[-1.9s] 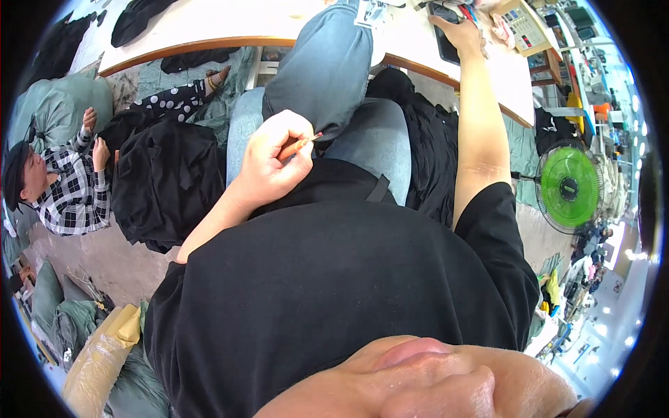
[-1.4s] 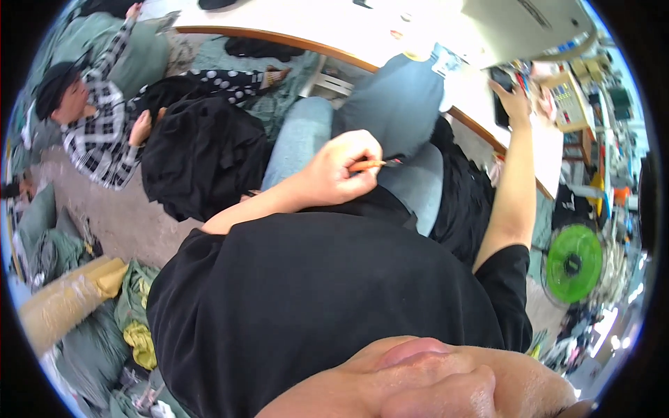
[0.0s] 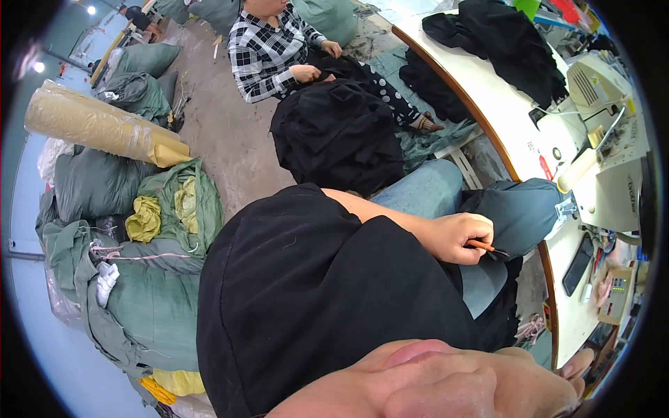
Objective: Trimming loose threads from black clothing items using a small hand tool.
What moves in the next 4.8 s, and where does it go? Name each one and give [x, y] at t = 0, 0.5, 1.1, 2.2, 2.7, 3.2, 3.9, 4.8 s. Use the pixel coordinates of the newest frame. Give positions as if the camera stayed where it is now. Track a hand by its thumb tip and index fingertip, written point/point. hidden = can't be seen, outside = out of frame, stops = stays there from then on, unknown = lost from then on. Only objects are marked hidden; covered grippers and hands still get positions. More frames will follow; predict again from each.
orange-handled seam ripper: [482, 246] [490, 238] [446, 269] [434, 224] [439, 227] [446, 228] [464, 227] [487, 224]
black garment with stitched seam: [512, 214] [512, 214] [487, 216] [472, 218] [473, 218] [472, 218] [474, 216] [479, 220]
left hand: [477, 257]/[478, 248] [486, 244]/[484, 242] [460, 250]/[466, 248] [428, 220]/[429, 227] [432, 225]/[438, 229] [435, 230]/[446, 222] [456, 227]/[470, 215] [481, 215]/[492, 216]
right hand: outside [554, 358]/[546, 359] [468, 253]/[472, 253] [451, 233]/[454, 233] [451, 236]/[455, 234] stops

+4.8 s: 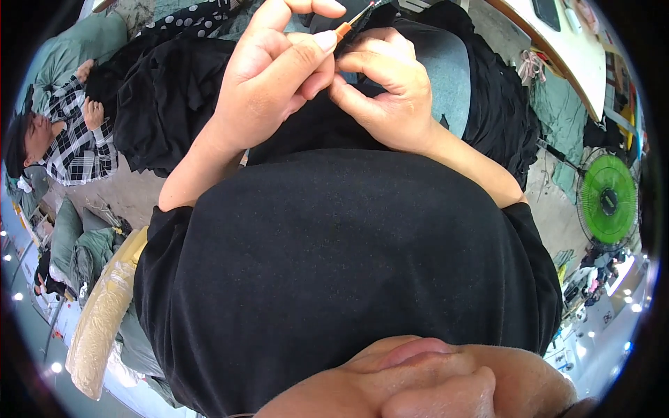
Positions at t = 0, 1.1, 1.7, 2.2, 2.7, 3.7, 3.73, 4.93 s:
orange-handled seam ripper: [343, 29] hidden outside [342, 22] [353, 32] [360, 29] stops
black garment with stitched seam: [355, 21] [360, 18] [363, 16] [362, 14] [351, 4] [351, 0] stops
left hand: [315, 31]/[341, 11] outside [353, 2]/[347, 13] [331, 30]/[341, 28] [346, 48]/[348, 35] [358, 46]/[359, 35] stops
right hand: [333, 83]/[335, 74] [332, 82]/[336, 75] [371, 25]/[378, 12] [379, 21]/[381, 10] [378, 18]/[379, 10] stops

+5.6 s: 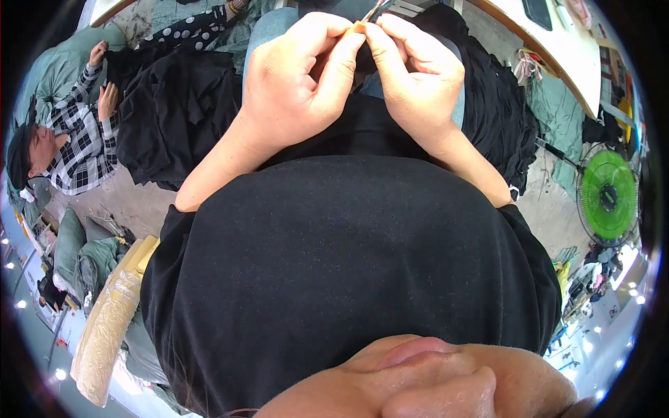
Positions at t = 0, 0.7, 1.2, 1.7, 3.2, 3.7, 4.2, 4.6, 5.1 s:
orange-handled seam ripper: [358, 27] [341, 48] [341, 44] [345, 43] [364, 18] [360, 15] [370, 12] [371, 7] [367, 5]
black garment with stitched seam: [340, 9] [337, 21] [337, 19] [341, 15] [354, 7] [386, 4] [383, 3] [382, 2] [388, 5]
left hand: [354, 41]/[355, 32] [338, 67]/[335, 60] [339, 63]/[336, 57] [342, 61]/[342, 57] [364, 37]/[363, 34] [376, 14]/[363, 20] [367, 27]/[360, 25] [369, 25]/[362, 18] [381, 8]/[366, 12]
right hand: [365, 35]/[365, 21] [377, 35]/[383, 26] [379, 37]/[380, 25] [379, 38]/[382, 23] [377, 39]/[379, 23] [375, 39]/[377, 23] [364, 43]/[369, 31] [358, 45]/[365, 30] [355, 53]/[360, 36]

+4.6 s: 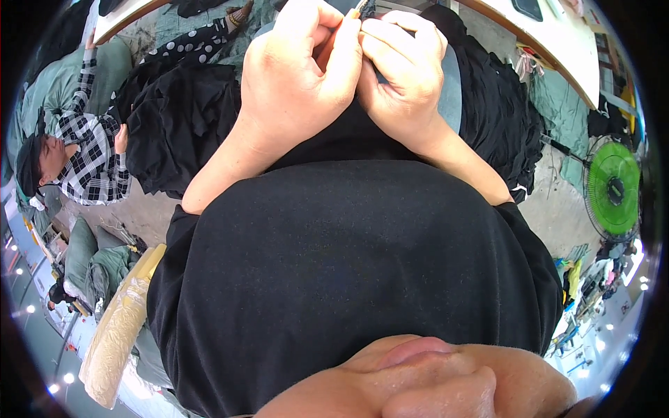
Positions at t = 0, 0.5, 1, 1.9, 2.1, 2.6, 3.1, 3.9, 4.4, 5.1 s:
orange-handled seam ripper: [353, 15] [347, 14] hidden hidden hidden hidden hidden [295, 4] [248, 8] hidden
black garment with stitched seam: [366, 8] [372, 11] [356, 31] [329, 67] [334, 52] [337, 30] [384, 53] [339, 58] [313, 47] [365, 46]
left hand: [353, 32]/[346, 26] [362, 15]/[346, 20] outside outside outside outside outside [320, 11]/[328, 8] [243, 1]/[272, 19] outside
right hand: [347, 52]/[352, 38] [344, 60]/[348, 44] [346, 63]/[348, 45] [345, 51]/[344, 38] [346, 53]/[344, 39] [347, 51]/[351, 46] [420, 31]/[418, 18] [379, 54]/[386, 39] [329, 82]/[339, 62] [456, 26]/[452, 17]

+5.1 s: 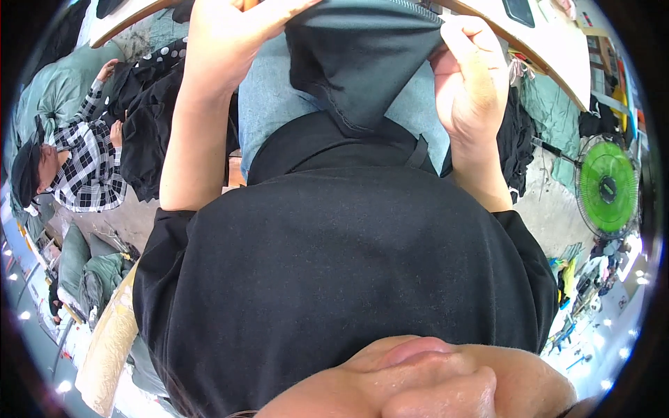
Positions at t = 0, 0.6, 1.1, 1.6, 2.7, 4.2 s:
black garment with stitched seam: [358, 57] [356, 22] [347, 19] [345, 24] [322, 45] [308, 55]
left hand: outside outside outside outside [287, 11]/[317, 15] [235, 101]/[239, 77]
right hand: [449, 35]/[445, 26] [420, 18]/[423, 17] [411, 6]/[411, 10] [359, 40]/[370, 27] [337, 72]/[342, 60] [287, 136]/[297, 125]

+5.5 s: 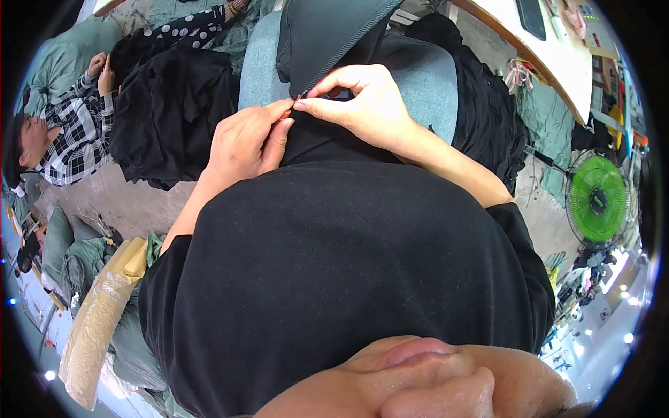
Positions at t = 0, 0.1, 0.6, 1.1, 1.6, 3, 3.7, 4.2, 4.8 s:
orange-handled seam ripper: [289, 108] [291, 107] [295, 103] [305, 86] [317, 69] hidden [365, 15] [366, 15] [369, 9]
black garment with stitched seam: [329, 37] [329, 37] [328, 34] [329, 31] [332, 26] [346, 36] [376, 17] stops
left hand: [287, 121]/[290, 103] [290, 120]/[290, 103] [296, 111]/[292, 100] [306, 95]/[304, 85] [316, 78]/[316, 67] outside [363, 27]/[373, 10] [365, 26]/[375, 10] [373, 22]/[383, 2]
right hand: [303, 107]/[303, 101] [303, 106]/[303, 101] [308, 108]/[308, 100] [312, 109]/[310, 98] [314, 109]/[315, 102] [320, 106]/[317, 97] [323, 90]/[327, 82] [322, 95]/[323, 87] [318, 90]/[318, 83]

